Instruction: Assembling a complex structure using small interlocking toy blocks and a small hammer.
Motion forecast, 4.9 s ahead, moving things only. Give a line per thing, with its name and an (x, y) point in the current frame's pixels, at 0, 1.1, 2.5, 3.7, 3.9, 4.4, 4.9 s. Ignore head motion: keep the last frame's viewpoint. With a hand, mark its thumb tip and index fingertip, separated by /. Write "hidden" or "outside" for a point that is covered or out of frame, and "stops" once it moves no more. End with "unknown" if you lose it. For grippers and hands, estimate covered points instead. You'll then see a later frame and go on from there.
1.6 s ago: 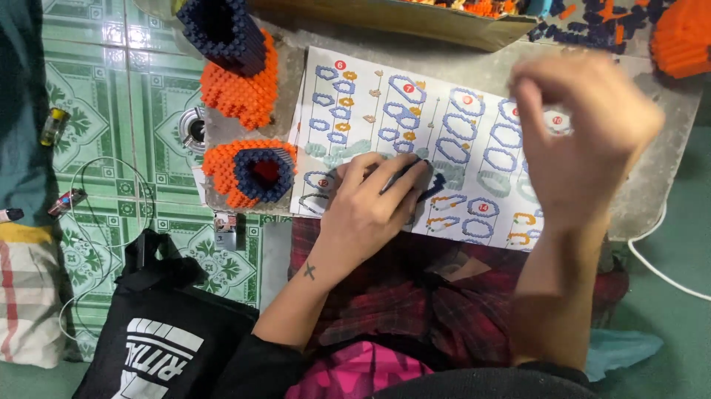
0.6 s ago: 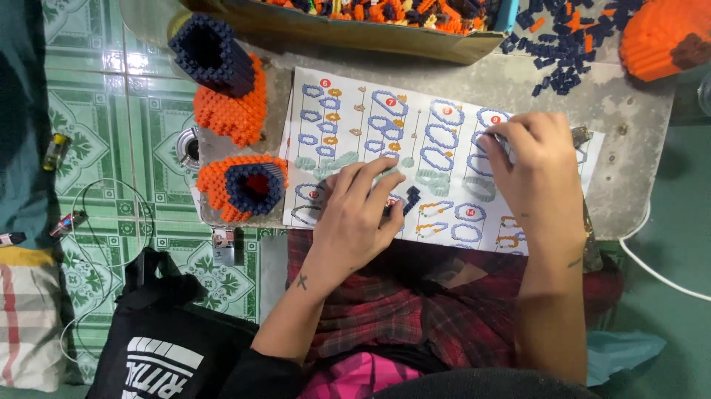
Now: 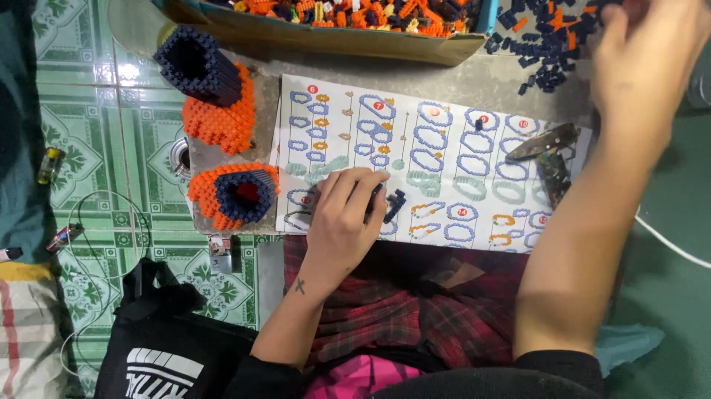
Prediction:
navy block ring assembly: (386, 199) (386, 204) (391, 197) (400, 196) stops
small navy block: (479, 124) (479, 124) (479, 124) (479, 125) (460, 134) (432, 161) (427, 167)
left hand: (380, 193)/(384, 175) (388, 188)/(390, 175) (398, 199)/(390, 183) (396, 192)/(391, 179) (394, 193)/(392, 177) (394, 194)/(399, 179) (390, 196)/(401, 179)
right hand: (616, 12)/outside outside (404, 183)/(402, 185) (477, 133)/(477, 125) (469, 137)/(460, 131) (445, 158)/(437, 154) (440, 165)/(434, 159)

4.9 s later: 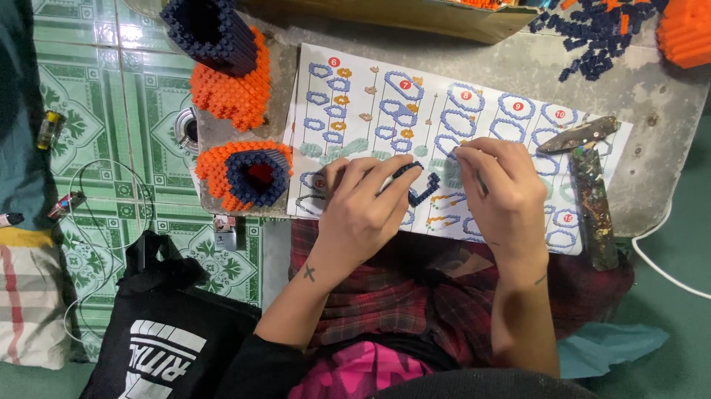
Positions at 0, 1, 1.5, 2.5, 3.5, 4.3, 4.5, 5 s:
navy block ring assembly: (417, 184) (418, 186) (417, 186) (423, 189) (413, 192) (416, 200) (412, 202) (408, 201)
small navy block: (452, 154) (435, 165) (430, 167) (549, 90) (540, 95) stops
small navy block: hidden hidden hidden hidden hidden (462, 183) (429, 189) (417, 190)
left hand: (408, 183)/(423, 166) (427, 195)/(422, 164) (427, 197)/(423, 166) (417, 201)/(420, 165) (409, 196)/(412, 180) (409, 203)/(409, 187) (409, 204)/(409, 188) (414, 197)/(412, 185)
right hand: (464, 153)/(459, 145) (443, 163)/(436, 163) (440, 164)/(433, 163) (544, 101)/(555, 87) unknown

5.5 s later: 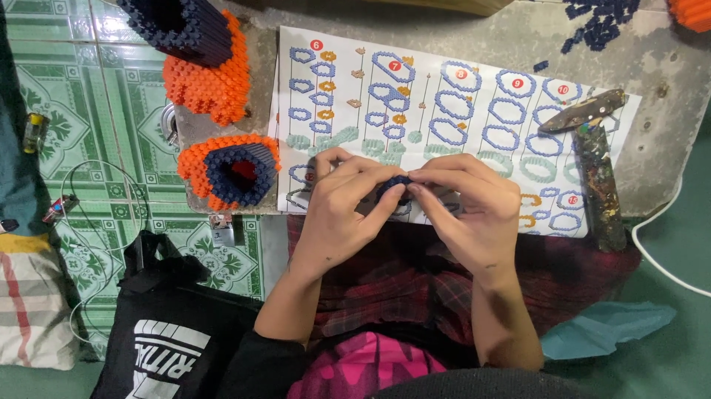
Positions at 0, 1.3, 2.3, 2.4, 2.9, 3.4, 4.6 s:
navy block ring assembly: (397, 191) (395, 194) (398, 184) (394, 184) (393, 185) (394, 186) (390, 174)
left hand: (405, 187)/(404, 173) (403, 192)/(404, 179) (394, 185)/(398, 171) (393, 186)/(398, 169) (394, 181)/(397, 171) (400, 183)/(402, 172) (382, 164)/(387, 143)
right hand: (415, 179)/(412, 176) (411, 186)/(410, 179) (415, 183)/(414, 162) (413, 185)/(411, 168) (411, 187)/(413, 173) (410, 181)/(409, 170) (486, 145)/(473, 129)

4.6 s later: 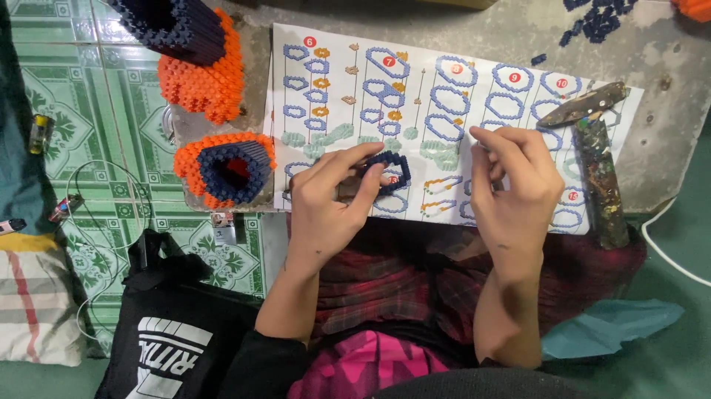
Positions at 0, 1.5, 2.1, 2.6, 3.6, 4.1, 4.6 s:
navy block ring assembly: (387, 173) (389, 176) (385, 178) (385, 178) (403, 169) (403, 169) (409, 161)
small navy block: (538, 59) (420, 144) (379, 161) (377, 162) hidden hidden hidden
left hand: (378, 163)/(383, 142) (380, 181)/(379, 156) (381, 182)/(374, 156) (380, 183)/(374, 156) (386, 179)/(379, 142) (392, 180)/(386, 147) (398, 189)/(395, 141)
right hand: (485, 143)/(471, 126) (430, 158)/(426, 135) (401, 169)/(389, 153) (399, 171)/(387, 154) (412, 154)/(398, 145) (422, 172)/(397, 146) (452, 161)/(411, 133)

